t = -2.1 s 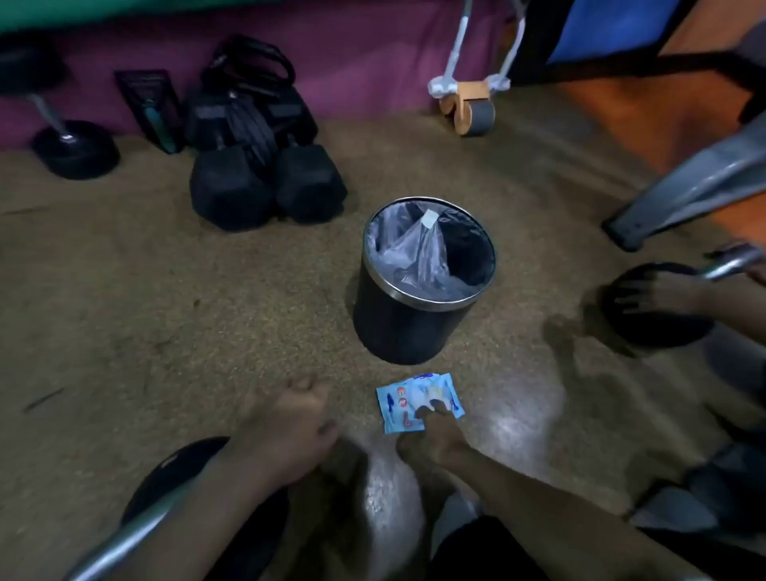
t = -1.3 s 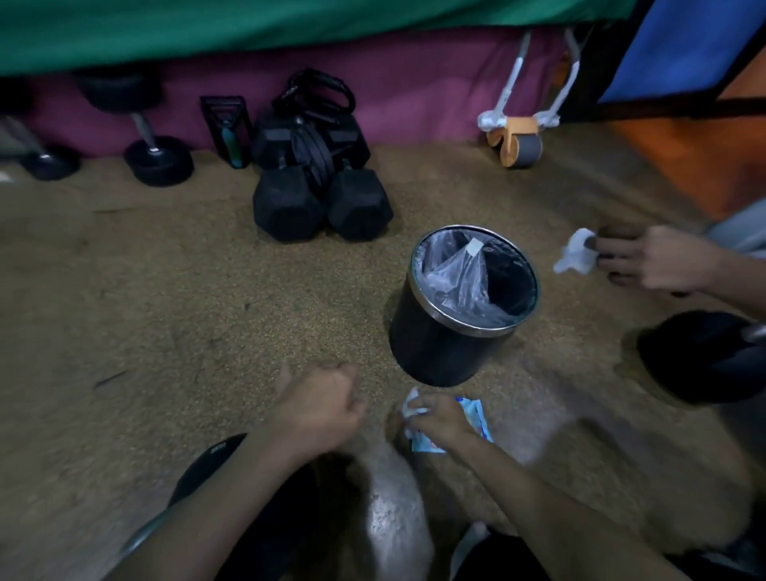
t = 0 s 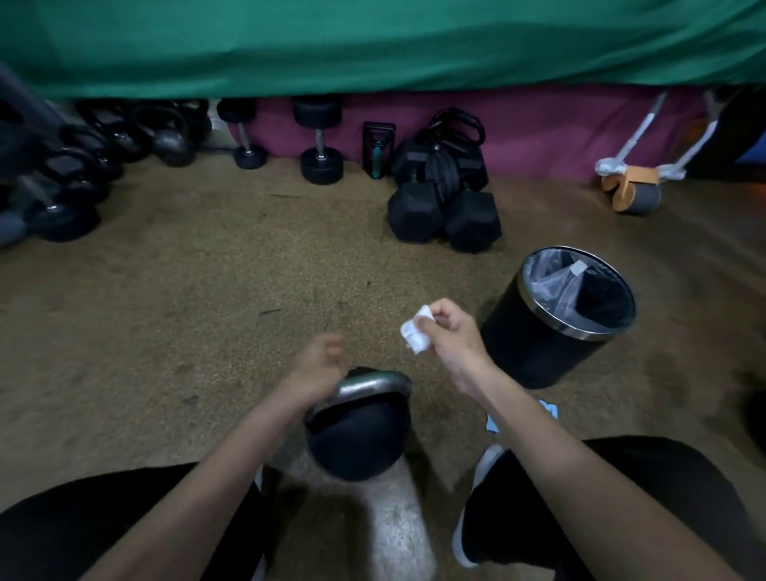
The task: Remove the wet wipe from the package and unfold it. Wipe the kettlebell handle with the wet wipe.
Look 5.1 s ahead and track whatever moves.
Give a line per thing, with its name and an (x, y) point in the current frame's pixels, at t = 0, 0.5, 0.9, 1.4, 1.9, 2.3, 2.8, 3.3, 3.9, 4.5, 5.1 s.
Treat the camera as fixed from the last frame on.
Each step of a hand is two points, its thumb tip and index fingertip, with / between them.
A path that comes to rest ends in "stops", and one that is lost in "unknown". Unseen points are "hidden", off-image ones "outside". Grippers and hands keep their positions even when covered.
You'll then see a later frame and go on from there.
white wet wipe: (416, 331) (416, 387) (407, 379) (400, 372) (399, 374) (403, 373) (411, 380) (414, 388) (412, 403) (411, 405) (405, 405)
left hand: (343, 369)/(342, 340) (348, 415)/(326, 412) (349, 409)/(327, 414) (351, 402)/(326, 417) (349, 412)/(332, 415) (349, 410)/(333, 410) (348, 409)/(332, 411) stops
right hand: (416, 322)/(419, 324) (417, 398)/(413, 380) (415, 387)/(404, 377) (408, 379)/(394, 374) (409, 379)/(394, 376) (410, 381)/(398, 375) (415, 385)/(408, 374) (419, 391)/(415, 378) (414, 405)/(411, 394) (411, 408)/(410, 397) (405, 408)/(405, 399)

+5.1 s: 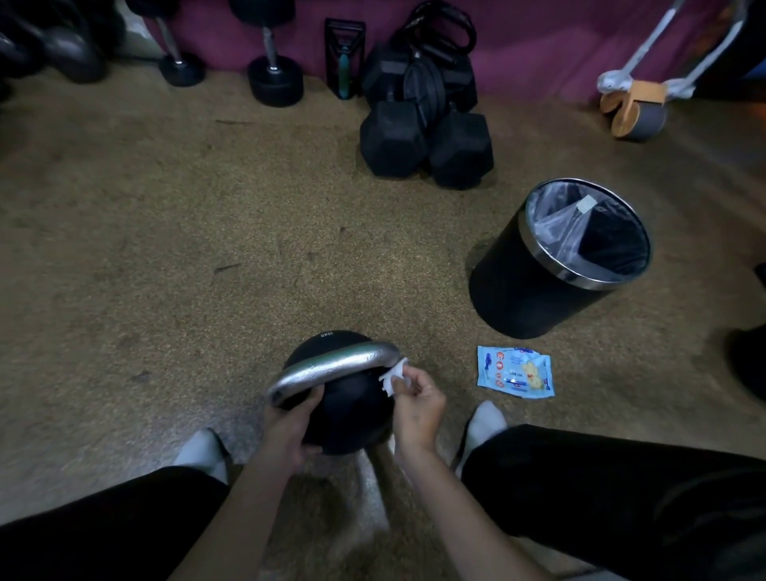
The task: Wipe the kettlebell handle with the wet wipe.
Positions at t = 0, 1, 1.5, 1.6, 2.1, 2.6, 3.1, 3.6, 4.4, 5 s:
white wet wipe: (393, 376) (404, 357) (403, 355) (404, 355) (399, 346) (395, 341) (384, 333) (384, 333) (392, 339) (385, 338)
right hand: (392, 379)/(392, 370) (406, 360)/(404, 348) (406, 358)/(400, 343) (408, 360)/(402, 343) (408, 347)/(397, 333) (407, 342)/(393, 329) (399, 330)/(384, 323) (400, 330)/(383, 325) (400, 341)/(390, 336) (392, 335)/(381, 332)

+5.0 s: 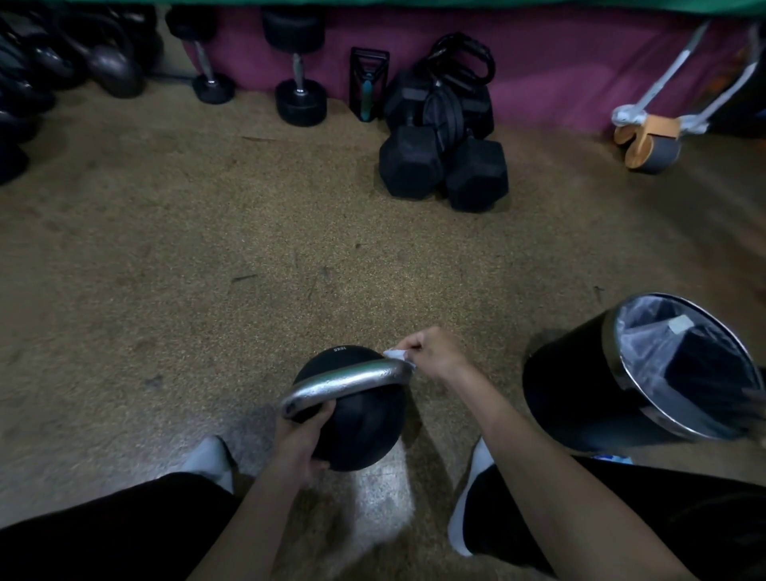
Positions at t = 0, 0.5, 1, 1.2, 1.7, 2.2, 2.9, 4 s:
white wet wipe: (397, 356) (398, 354) (403, 354) (410, 360) (414, 365) (416, 370) (416, 370) (410, 388)
right hand: (405, 353)/(394, 349) (411, 350)/(395, 348) (418, 355)/(404, 345) (422, 363)/(412, 351) (421, 370)/(417, 355) (420, 377)/(417, 360) (417, 381)/(411, 369) (410, 397)/(405, 389)

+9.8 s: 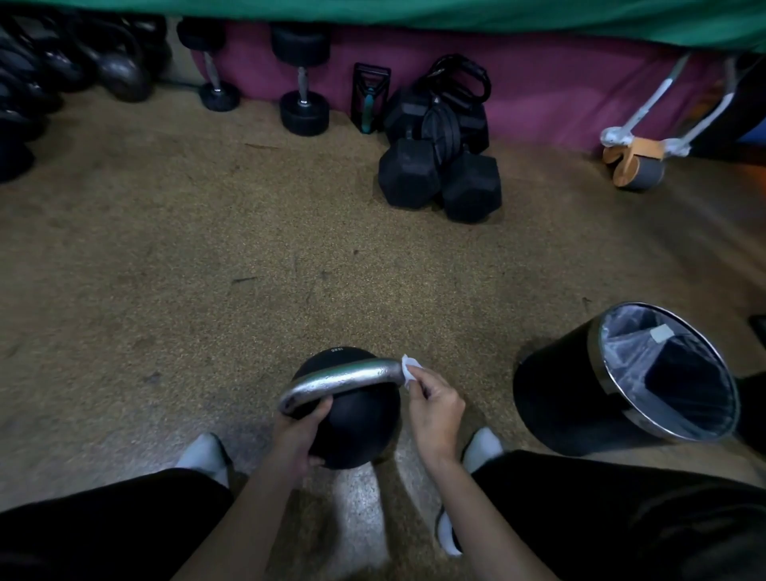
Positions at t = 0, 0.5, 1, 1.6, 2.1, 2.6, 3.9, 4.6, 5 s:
white wet wipe: (409, 367) (411, 369) (408, 384) (412, 373) (409, 379) (408, 373) (400, 353) (392, 351) (389, 353)
right hand: (413, 381)/(404, 362) (411, 381)/(405, 365) (409, 395)/(404, 383) (412, 384)/(408, 373) (409, 391)/(403, 379) (409, 387)/(404, 373) (412, 365)/(400, 347) (412, 354)/(392, 347) (407, 351)/(387, 351)

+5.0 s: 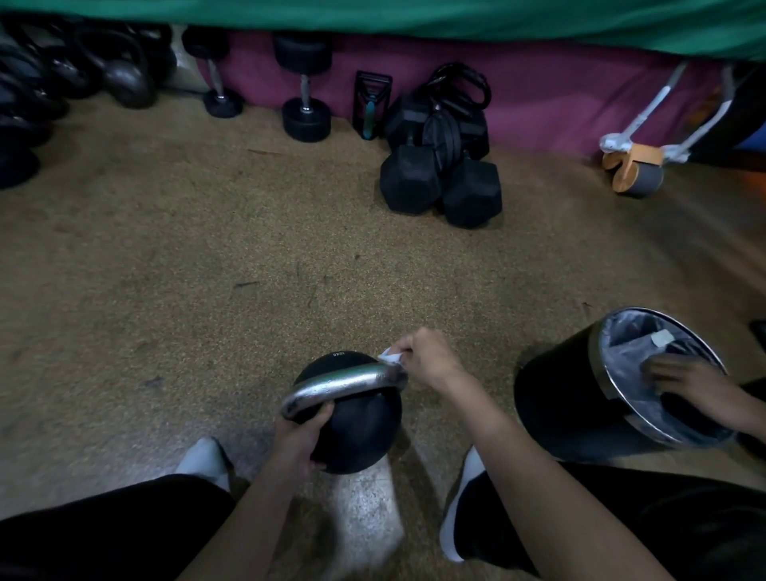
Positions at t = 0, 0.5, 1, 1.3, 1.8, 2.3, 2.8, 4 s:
white wet wipe: (390, 357) (386, 358) (387, 356) (392, 356) (395, 355) (398, 359) (400, 364) (409, 371)
right hand: (408, 355)/(389, 355) (398, 358)/(383, 358) (405, 354)/(387, 353) (410, 357)/(388, 354) (412, 358)/(390, 353) (412, 370)/(398, 355) (407, 380)/(397, 360) (414, 383)/(405, 373)

